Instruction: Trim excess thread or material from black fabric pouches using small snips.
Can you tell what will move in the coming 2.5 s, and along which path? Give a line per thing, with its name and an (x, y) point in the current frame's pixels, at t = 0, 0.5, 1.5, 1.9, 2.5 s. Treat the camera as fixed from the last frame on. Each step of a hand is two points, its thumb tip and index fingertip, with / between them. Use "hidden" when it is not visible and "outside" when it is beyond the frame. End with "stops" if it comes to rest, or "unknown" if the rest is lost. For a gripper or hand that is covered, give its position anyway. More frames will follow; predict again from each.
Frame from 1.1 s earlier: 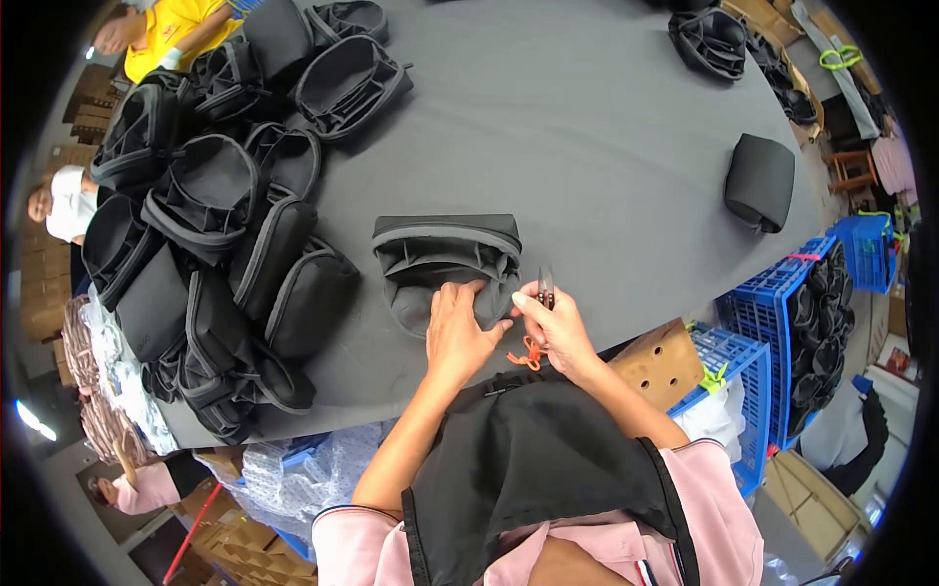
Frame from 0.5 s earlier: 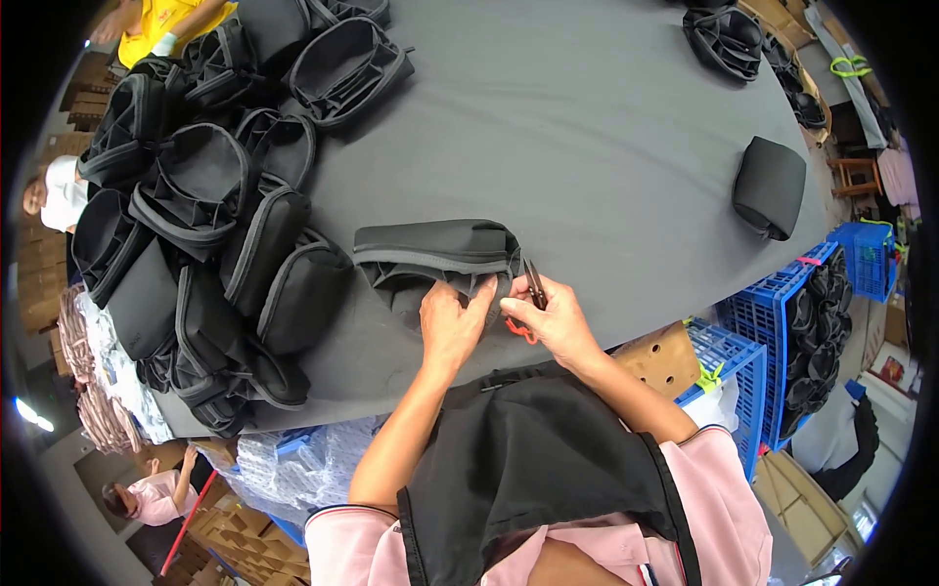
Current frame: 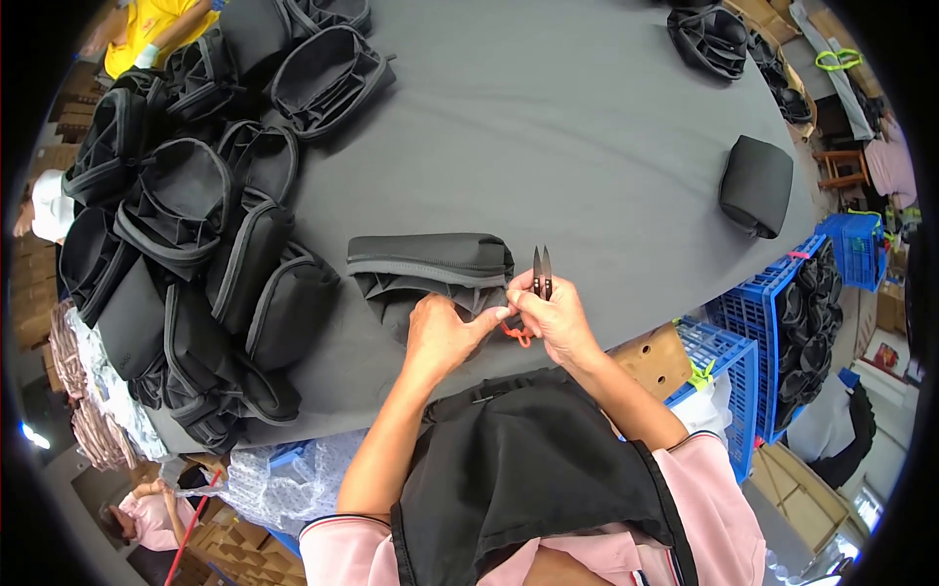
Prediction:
small thread snips with orange cord: (541, 278) (537, 302) (520, 293) (521, 293) (528, 323)
left hand: (503, 315)/(453, 332) (489, 293)/(459, 312) (493, 300)/(476, 290) (499, 300)/(478, 292) (486, 291)/(473, 298)
right hand: (511, 291)/(511, 294) (523, 307)/(524, 280) (526, 307)/(523, 277) (529, 306)/(527, 281) (525, 330)/(524, 309)

